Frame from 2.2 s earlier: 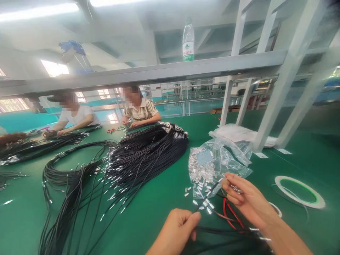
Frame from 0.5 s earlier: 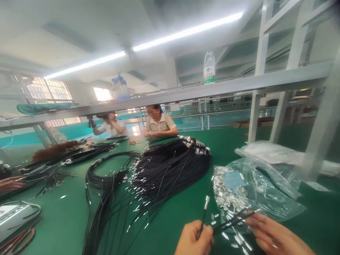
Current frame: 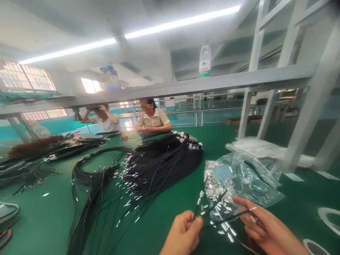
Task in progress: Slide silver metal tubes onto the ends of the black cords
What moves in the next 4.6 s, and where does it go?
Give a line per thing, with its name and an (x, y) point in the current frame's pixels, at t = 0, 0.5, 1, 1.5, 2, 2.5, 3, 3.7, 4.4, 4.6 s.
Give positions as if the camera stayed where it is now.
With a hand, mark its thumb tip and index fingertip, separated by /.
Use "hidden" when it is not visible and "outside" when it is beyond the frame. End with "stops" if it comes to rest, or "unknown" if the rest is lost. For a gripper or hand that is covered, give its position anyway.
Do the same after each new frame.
small bunch of black cords: (210, 216) (216, 220) (213, 221) (215, 225) (213, 221) (217, 220) (221, 223) (221, 226) stops
handful of silver metal tubes: (254, 220) (258, 217) (255, 219) (247, 229) (248, 231) (249, 217) (257, 218) (256, 222) (252, 227) (254, 228)
left hand: (204, 215)/(194, 226) (214, 225)/(201, 236) (215, 228)/(200, 237) (215, 232)/(204, 242) (210, 224)/(199, 236) (214, 227)/(202, 237) (218, 231)/(202, 239) (218, 239)/(206, 245) (216, 241)/(205, 249) (216, 238)/(205, 248)
right hand: (245, 200)/(234, 199) (248, 197)/(239, 196) (243, 199)/(236, 201) (234, 208)/(226, 214) (232, 214)/(231, 212) (242, 202)/(234, 201) (247, 200)/(256, 221) (245, 196)/(251, 214) (241, 201)/(246, 216) (240, 204)/(250, 220)

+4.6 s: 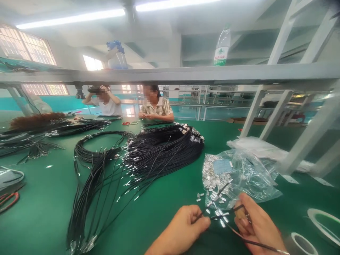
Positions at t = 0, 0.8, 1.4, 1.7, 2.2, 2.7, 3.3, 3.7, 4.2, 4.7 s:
small bunch of black cords: (215, 212) (211, 206) (211, 208) (214, 214) (204, 201) (203, 197) (203, 195) (204, 197) (203, 198) (204, 200)
left hand: (211, 220)/(199, 227) (208, 209)/(196, 218) (208, 209)/(199, 219) (214, 217)/(202, 225) (201, 200)/(194, 213) (200, 197)/(191, 209) (197, 197)/(187, 208) (199, 200)/(189, 210) (199, 199)/(189, 209) (202, 200)/(191, 212)
right hand: (238, 194)/(243, 209) (228, 196)/(222, 199) (222, 199)/(224, 209) (222, 203)/(224, 209) (226, 213)/(229, 220) (226, 205)/(230, 214) (247, 191)/(240, 190) (246, 190)/(239, 190) (244, 190)/(238, 192) (222, 201)/(218, 201)

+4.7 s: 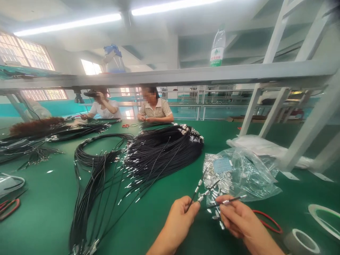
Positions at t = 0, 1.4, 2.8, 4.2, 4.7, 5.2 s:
small bunch of black cords: (205, 200) (203, 198) (203, 199) (227, 219) outside hidden
left hand: (202, 200)/(193, 212) (202, 199)/(192, 210) (201, 198)/(191, 211) (244, 249)/outside (180, 240)/(185, 225) outside/(125, 253)
right hand: (223, 201)/(219, 201) (228, 203)/(231, 212) (241, 194)/(234, 192) (291, 166)/(255, 156) unknown

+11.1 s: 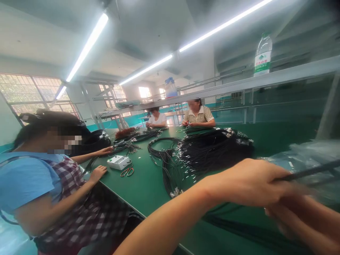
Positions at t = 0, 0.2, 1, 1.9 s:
small bunch of black cords: (287, 181) (273, 181) (208, 198) (201, 194)
left hand: (304, 193)/(294, 203) (311, 192)/(310, 208) (256, 172)/(271, 163) (182, 210)/(181, 204)

